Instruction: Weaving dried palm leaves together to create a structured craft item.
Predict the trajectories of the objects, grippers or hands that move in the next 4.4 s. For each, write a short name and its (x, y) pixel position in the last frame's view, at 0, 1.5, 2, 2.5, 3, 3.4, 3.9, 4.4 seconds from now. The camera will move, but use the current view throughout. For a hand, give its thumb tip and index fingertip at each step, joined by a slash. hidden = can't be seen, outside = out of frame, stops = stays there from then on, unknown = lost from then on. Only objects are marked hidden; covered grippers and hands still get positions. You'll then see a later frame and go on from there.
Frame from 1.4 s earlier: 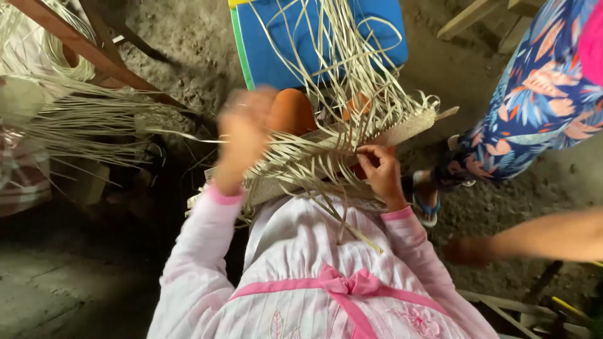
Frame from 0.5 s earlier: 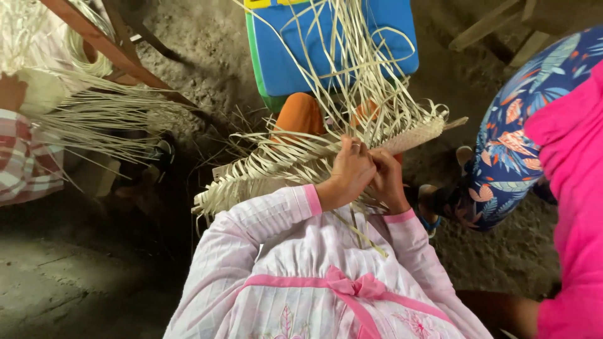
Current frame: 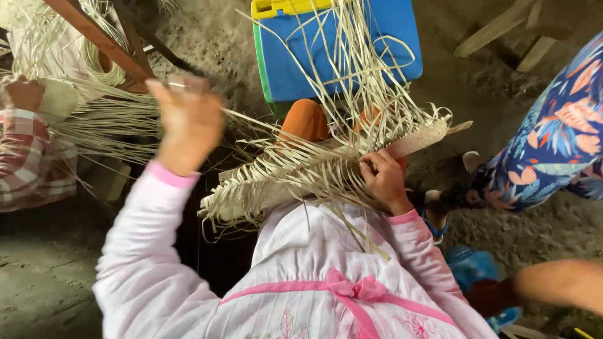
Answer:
left hand: (193, 103)/(201, 103) (342, 154)/(341, 153) (340, 153)/(339, 154) (331, 152)/(332, 162) (333, 147)/(335, 156) (329, 148)/(333, 153) (334, 149)/(332, 157) (341, 153)/(332, 159)
right hand: (361, 164)/(361, 161) (355, 140)/(359, 128) (401, 102)/(407, 121) (498, 112)/(524, 141) (361, 148)/(357, 149) (345, 149)/(347, 145) (341, 162)/(340, 161) (336, 169)/(337, 165)

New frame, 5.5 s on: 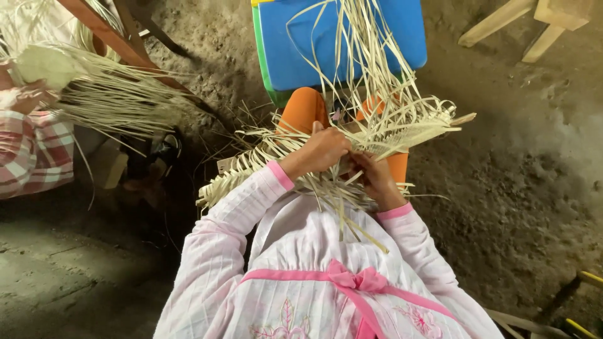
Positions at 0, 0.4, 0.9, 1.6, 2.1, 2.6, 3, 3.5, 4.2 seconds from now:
right hand: (351, 151)/(349, 157) (372, 152)/(373, 151) (353, 152)/(355, 150) (354, 145)/(359, 145) (345, 165)/(348, 163) (365, 151)/(367, 149) (353, 156)/(346, 162) (366, 144)/(368, 142) (362, 145)/(363, 142)

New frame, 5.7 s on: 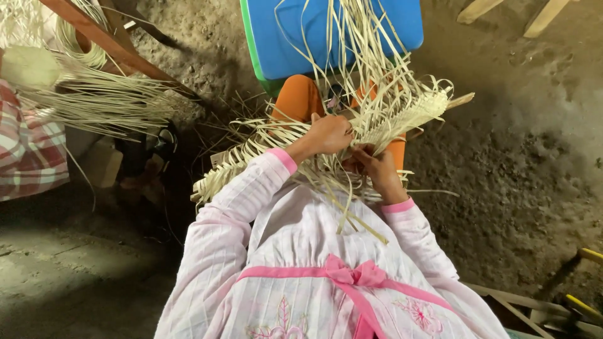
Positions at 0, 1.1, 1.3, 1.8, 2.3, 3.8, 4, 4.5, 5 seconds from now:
right hand: (350, 149)/(349, 152) (365, 131)/(372, 134) (347, 153)/(353, 155) (348, 154)/(352, 156) (350, 136)/(350, 154) (365, 135)/(365, 133) (365, 133)/(366, 130) (360, 158)/(363, 153) (363, 164)/(365, 158)

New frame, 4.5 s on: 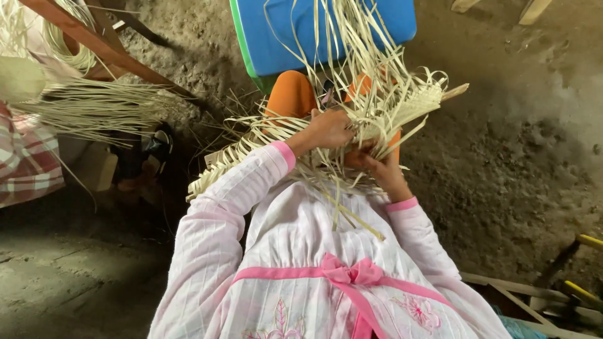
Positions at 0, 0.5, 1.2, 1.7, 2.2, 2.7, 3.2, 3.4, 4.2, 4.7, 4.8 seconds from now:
woven palm leaf piece with loose strands: (331, 138) (330, 139) (336, 136) (343, 140) (333, 137) (334, 140) (334, 139) (332, 141) (330, 144) stops
left hand: (348, 130)/(340, 137) (353, 133)/(343, 138) (348, 134)/(341, 138) (347, 130)/(342, 135) (355, 122)/(348, 126) (391, 80)/(385, 83) unknown
right hand: (356, 153)/(359, 148) (359, 159)/(361, 153) (545, 235)/(491, 166) outside (518, 184)/(532, 208) (348, 148)/(349, 142) (358, 151)/(360, 140) (369, 137)/(367, 133) (359, 133)/(355, 128) (357, 136)/(361, 138) (358, 133)/(359, 133)

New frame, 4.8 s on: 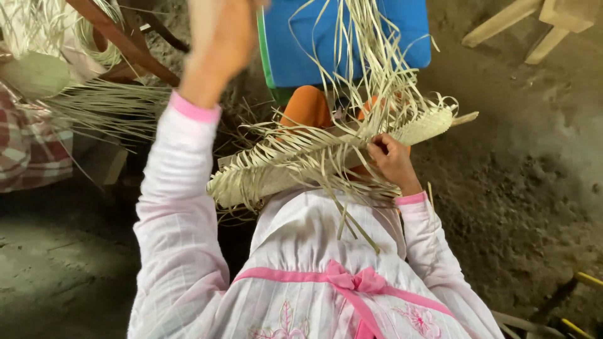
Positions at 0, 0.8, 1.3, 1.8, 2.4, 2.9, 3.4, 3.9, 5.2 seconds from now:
left hand: (258, 44)/(258, 53) (323, 134)/(330, 132) (359, 134)/(365, 132) (365, 153)/(363, 151) (290, 119)/(292, 137) (343, 129)/(344, 129) (341, 143)/(344, 148) (337, 144)/(344, 149) (278, 91)/(301, 91)
right hand: (370, 146)/(371, 146) (371, 146)/(370, 141) (371, 146)/(368, 142) (368, 153)/(373, 151) (372, 146)/(366, 148) (367, 145)/(366, 144) (362, 152)/(360, 139) (360, 148)/(358, 145) (356, 152)/(353, 150)

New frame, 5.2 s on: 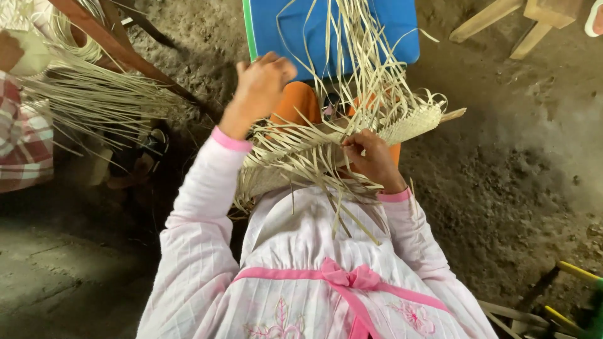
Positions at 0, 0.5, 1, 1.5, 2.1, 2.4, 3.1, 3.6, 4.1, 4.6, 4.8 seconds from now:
left hand: (266, 89)/(290, 88) (338, 140)/(332, 139) (333, 128)/(323, 134) (339, 136)/(331, 142) (329, 132)/(328, 140) (330, 134)/(328, 141) (331, 136)/(325, 143) (341, 137)/(333, 144) stops
right hand: (346, 149)/(343, 148) (345, 142)/(344, 137) (353, 146)/(353, 138) (356, 143)/(358, 134) (342, 131)/(347, 129) (344, 144)/(347, 144) (368, 137)/(367, 141) (340, 151)/(345, 151) (348, 154)/(346, 155) (369, 125)/(370, 134) (349, 131)/(352, 140)

